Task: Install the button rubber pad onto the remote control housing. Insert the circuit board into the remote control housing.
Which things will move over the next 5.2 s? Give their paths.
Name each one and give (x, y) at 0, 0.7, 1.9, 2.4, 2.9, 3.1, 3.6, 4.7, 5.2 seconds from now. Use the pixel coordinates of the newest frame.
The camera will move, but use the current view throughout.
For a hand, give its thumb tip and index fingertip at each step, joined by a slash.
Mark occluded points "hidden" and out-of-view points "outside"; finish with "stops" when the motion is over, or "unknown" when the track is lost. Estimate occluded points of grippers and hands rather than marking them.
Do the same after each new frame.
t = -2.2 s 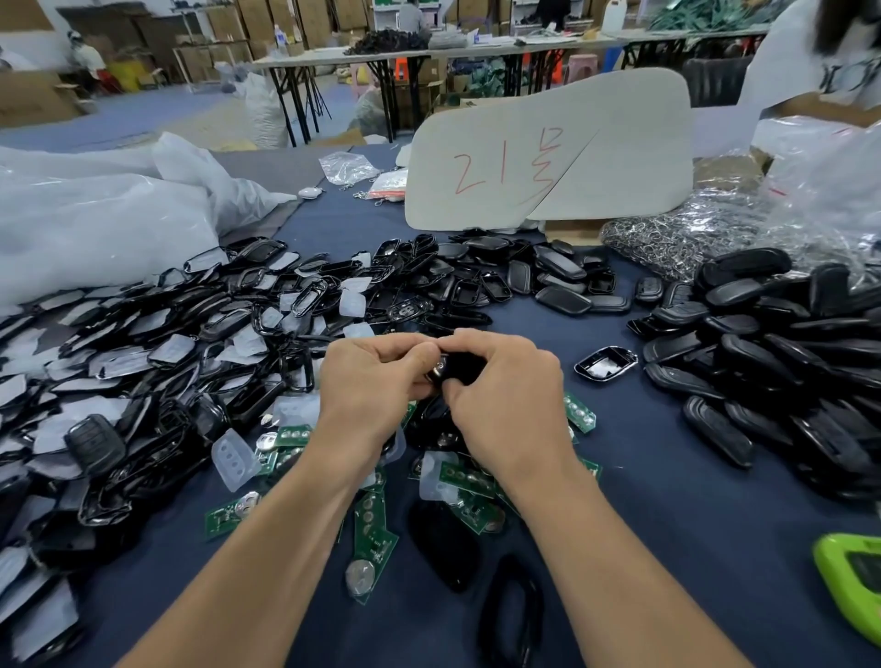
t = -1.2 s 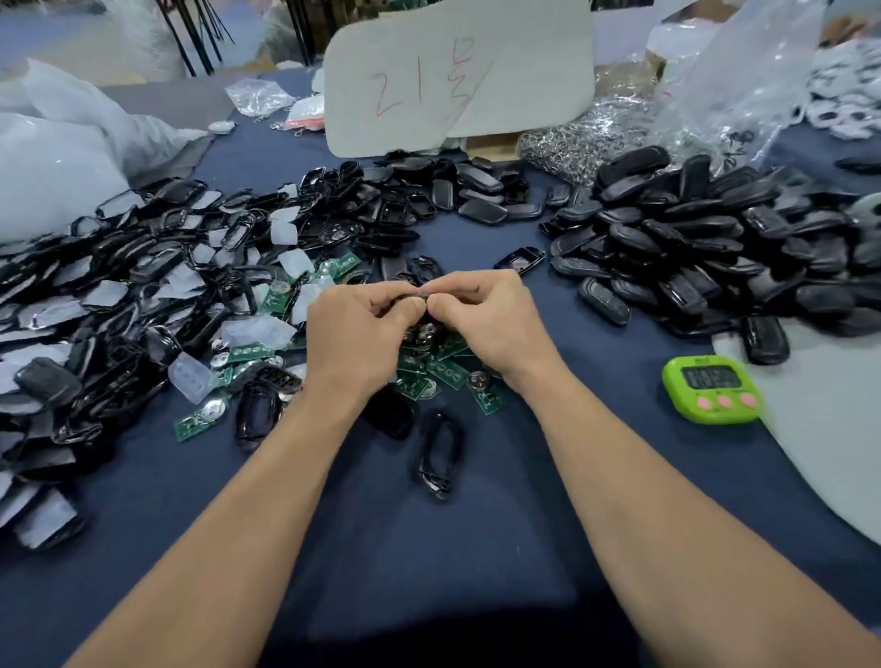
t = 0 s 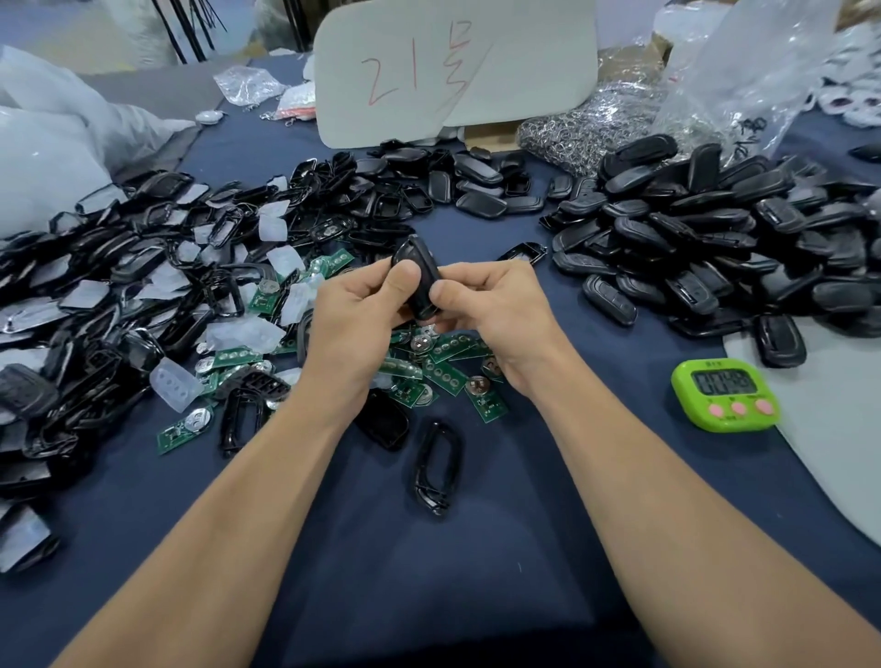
black remote housing shell: hidden hidden hidden hidden hidden (450, 231) (385, 251) (118, 244) (76, 264)
left hand: (411, 265)/(434, 269) (397, 250)/(430, 276) (407, 264)/(439, 280) (352, 260)/(351, 231) (370, 275)/(357, 241) (368, 270)/(361, 242) (386, 265)/(388, 229) (138, 236)/(95, 214) (82, 244)/(43, 237)
right hand: (431, 291)/(416, 282) (413, 315)/(408, 314) (415, 307)/(405, 304) (437, 264)/(453, 238) (456, 224)/(472, 195) (475, 223)/(465, 236) (413, 252)/(419, 286) (206, 262)/(246, 276) (300, 242)/(274, 235)

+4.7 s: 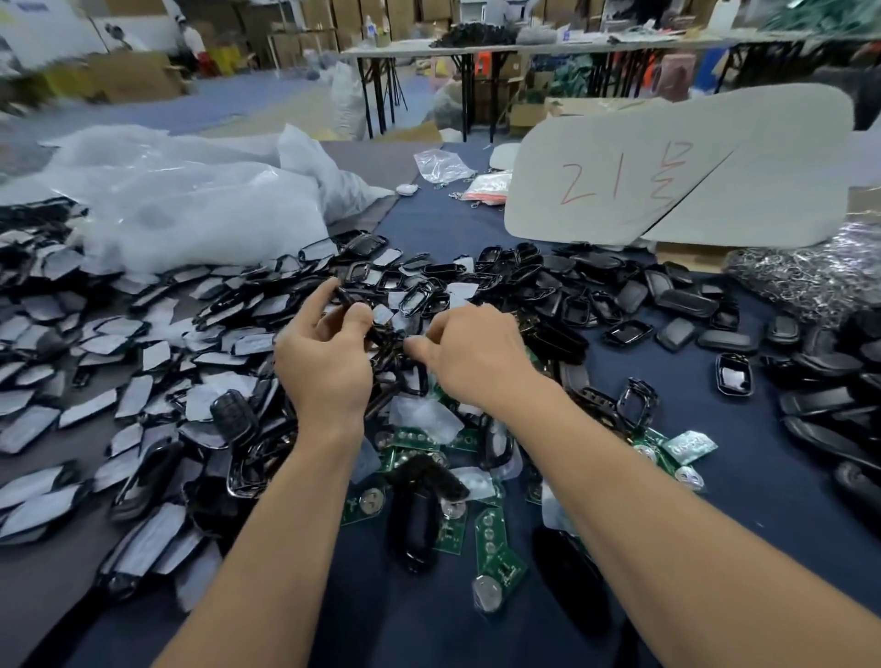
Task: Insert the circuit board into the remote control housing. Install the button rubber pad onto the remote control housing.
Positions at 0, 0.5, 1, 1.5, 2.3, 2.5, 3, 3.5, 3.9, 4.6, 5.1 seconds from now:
black remote housing shell: (344, 306) (305, 315) (292, 317) (296, 315) (293, 320) (283, 321) (287, 319) (300, 301) (510, 380) (529, 398) (503, 390)
black remote cover with translucent rubber button pad: hidden hidden hidden hidden hidden hidden (310, 299) (371, 251) (548, 380) (560, 382) (552, 401)
left hand: (361, 302)/(336, 277) (317, 300)/(289, 287) (295, 302)/(266, 292) (304, 302)/(275, 291) (291, 304)/(268, 296) (285, 306)/(263, 299) (290, 307)/(268, 297) (305, 298)/(279, 288) (523, 371)/(498, 323) (538, 372)/(540, 350) (533, 393)/(531, 393)
right hand: (406, 336)/(432, 354) (493, 335)/(467, 320) (384, 319)/(352, 323) (415, 316)/(398, 294) (373, 277)/(412, 298) (374, 292)/(354, 288) (344, 302)/(321, 295) (369, 269)/(368, 265) (540, 401)/(531, 390) (554, 400)/(553, 381) (551, 416)/(541, 386)

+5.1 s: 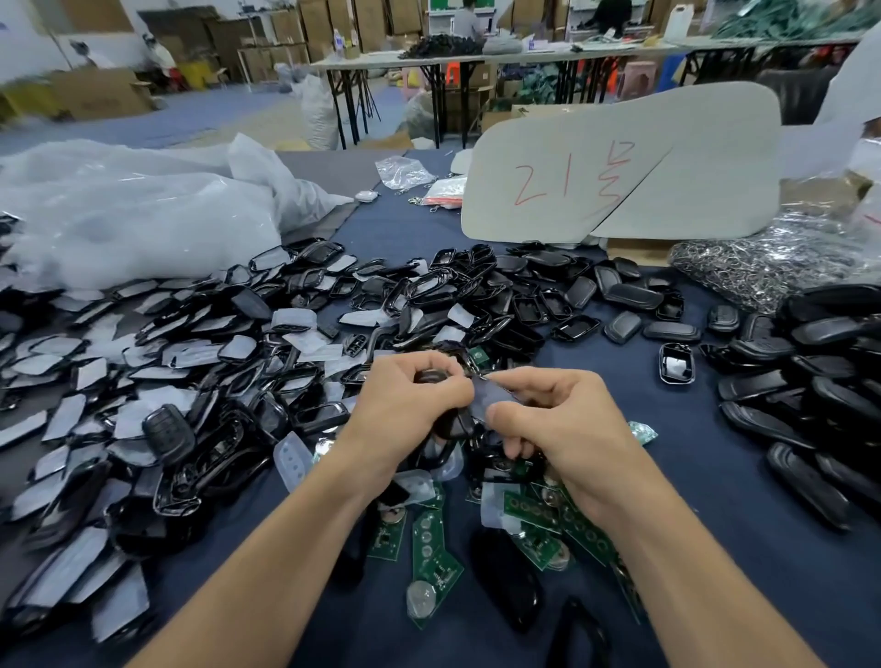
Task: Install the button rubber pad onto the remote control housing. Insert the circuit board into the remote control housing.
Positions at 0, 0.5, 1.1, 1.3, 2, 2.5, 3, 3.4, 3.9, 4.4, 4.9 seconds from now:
black remote housing shell: (440, 390) (450, 403) (408, 364) (416, 383) (462, 388) (467, 423) (471, 423) (497, 394) (501, 398) (529, 521) (537, 550)
black remote cover with translucent rubber button pad: (489, 398) (488, 358) (508, 363) (529, 367) (575, 433) hidden hidden hidden hidden (595, 440) (595, 440)
green circuit board with coin battery: hidden hidden hidden hidden hidden hidden (541, 441) (539, 396) (562, 397) (609, 515) (601, 540)
left hand: (471, 391)/(468, 391) (473, 370)/(485, 379) (438, 355)/(443, 341) (442, 388)/(452, 327) (472, 418)/(474, 354) (491, 417)/(491, 396) (483, 439)/(489, 350) (484, 384)/(467, 340) (488, 396)/(521, 369) (514, 494)/(534, 466) (524, 535)/(522, 508)
right hand: (489, 413)/(476, 383) (482, 381)/(478, 344) (522, 359)/(485, 354) (537, 367)/(516, 357) (567, 420)/(570, 411) (531, 469)/(521, 447) (560, 446)/(517, 416) (532, 410)/(526, 401) (563, 393)/(573, 380) (617, 500)/(632, 511) (596, 560)/(579, 559)

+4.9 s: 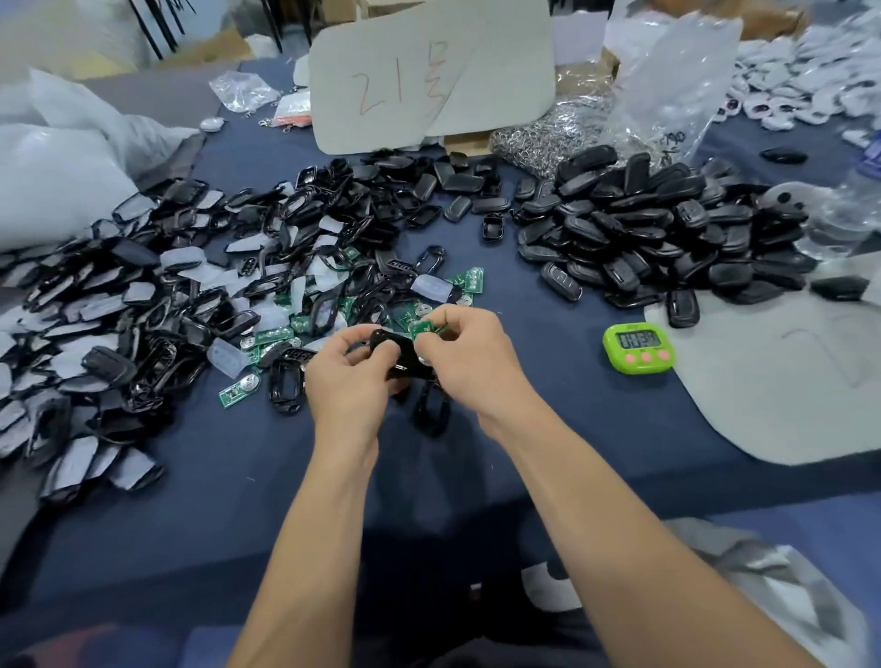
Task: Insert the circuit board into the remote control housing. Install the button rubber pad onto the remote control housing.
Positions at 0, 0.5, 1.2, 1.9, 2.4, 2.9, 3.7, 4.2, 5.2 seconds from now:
black remote housing shell: (399, 353) (400, 336) (405, 328) (397, 329) (402, 353) (401, 339) (401, 348) (405, 345) (413, 336)
black remote cover with translucent rubber button pad: (432, 288) (432, 288) (432, 288) (432, 288) (432, 288) (432, 288) (432, 288) (432, 288) (446, 317)
green circuit board with coin battery: (424, 329) (417, 325) (406, 322) (411, 311) (411, 319) (405, 338) (407, 350) (415, 344) (408, 323)
left hand: (391, 348)/(384, 331) (389, 338)/(407, 317) (381, 327)/(415, 309) (376, 332)/(397, 318) (381, 344)/(392, 327) (370, 336)/(396, 321) (398, 351)/(404, 332) (407, 350)/(422, 324) (419, 347)/(428, 331)
right hand: (424, 341)/(414, 342) (418, 321)/(414, 308) (417, 309)/(420, 300) (421, 306)/(425, 306) (423, 329)/(431, 311) (418, 337)/(422, 332) (417, 343)/(429, 340) (428, 343)/(418, 342) (431, 319)/(433, 303)

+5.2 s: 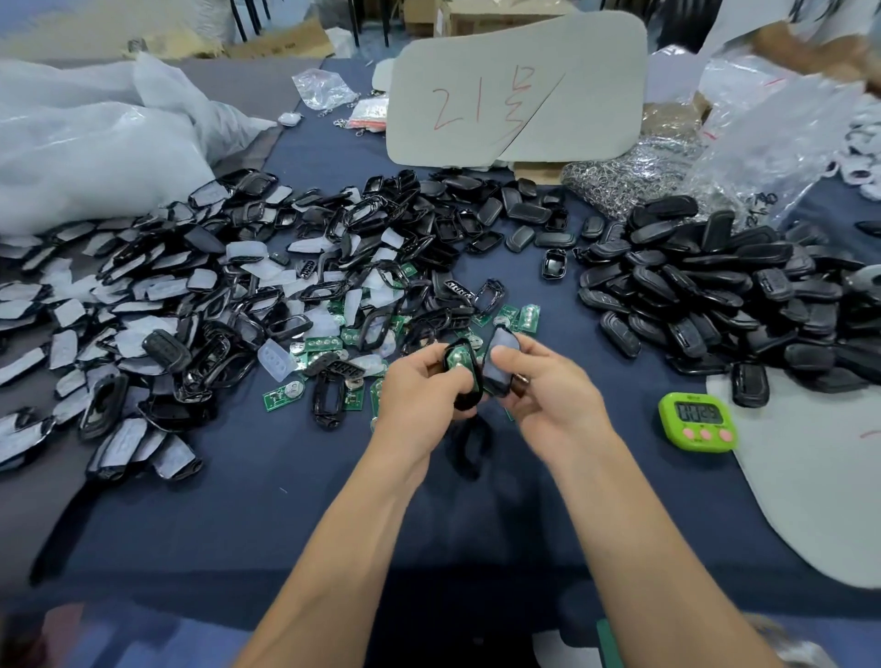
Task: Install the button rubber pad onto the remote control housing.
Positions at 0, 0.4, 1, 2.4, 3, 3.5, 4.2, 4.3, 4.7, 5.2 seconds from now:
black remote housing shell: (464, 375) (463, 381) (453, 374) (475, 391) (477, 397) (475, 387) (474, 398) (470, 405) (470, 380) (478, 385)
black remote cover with translucent rubber button pad: (500, 358) (498, 373) (499, 378) (484, 392) (486, 396) (477, 382) (479, 394) (476, 402) (476, 379) (484, 384)
left hand: (468, 387)/(481, 372) (474, 387)/(480, 378) (480, 395)/(483, 383) (471, 410)/(477, 370) (474, 420)/(467, 380) (458, 367)/(466, 361) (466, 363)/(477, 370) (465, 364)/(476, 377) (476, 387)/(485, 370) (475, 390)/(482, 357)
right hand: (484, 359)/(489, 344) (484, 371)/(491, 355) (488, 398)/(474, 363) (480, 422)/(474, 378) (471, 420)/(457, 358) (486, 382)/(478, 362) (471, 419)/(466, 358) (465, 424)/(457, 362) (468, 405)/(467, 383) (477, 412)/(476, 384)

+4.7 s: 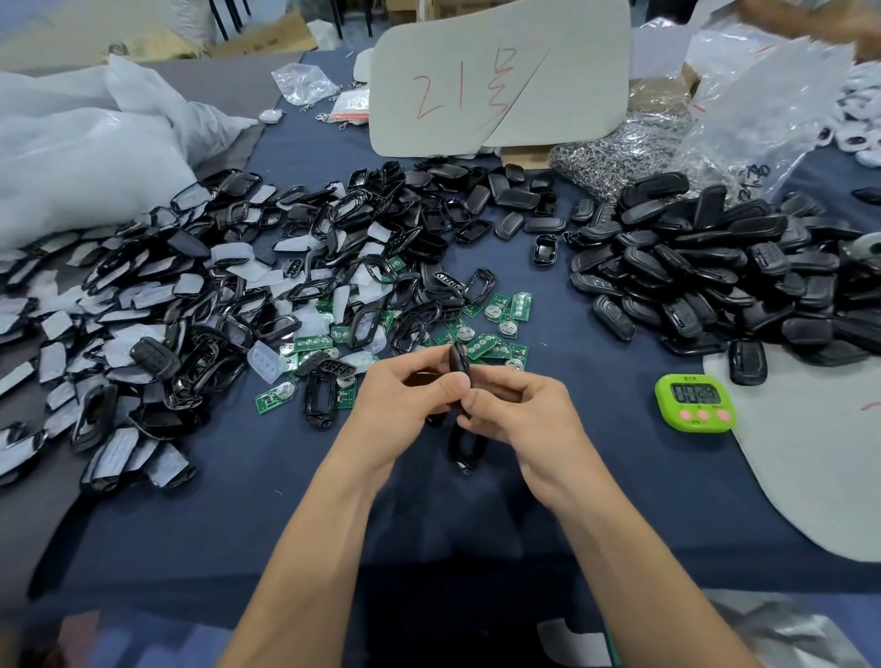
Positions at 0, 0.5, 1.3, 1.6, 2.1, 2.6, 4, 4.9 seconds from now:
black remote housing shell: (460, 372) (468, 376) (470, 368) (470, 367) (483, 370) (477, 368) (476, 357) (476, 351)
black remote cover with translucent rubber button pad: (464, 370) (472, 375) (475, 368) (474, 367) (485, 367) (477, 364) (479, 354) (478, 347)
left hand: (466, 379)/(475, 361) (465, 382)/(471, 348) (467, 377)/(475, 335) (468, 379)/(476, 337) (466, 348)/(478, 340) (456, 345)/(476, 339) (475, 338)/(497, 346) (466, 338)/(479, 363)
right hand: (459, 397)/(456, 375) (468, 404)/(466, 376) (467, 403)/(470, 360) (466, 406)/(470, 362) (485, 390)/(476, 345) (493, 353)/(477, 345) (486, 363)/(477, 349) (473, 364)/(457, 355)

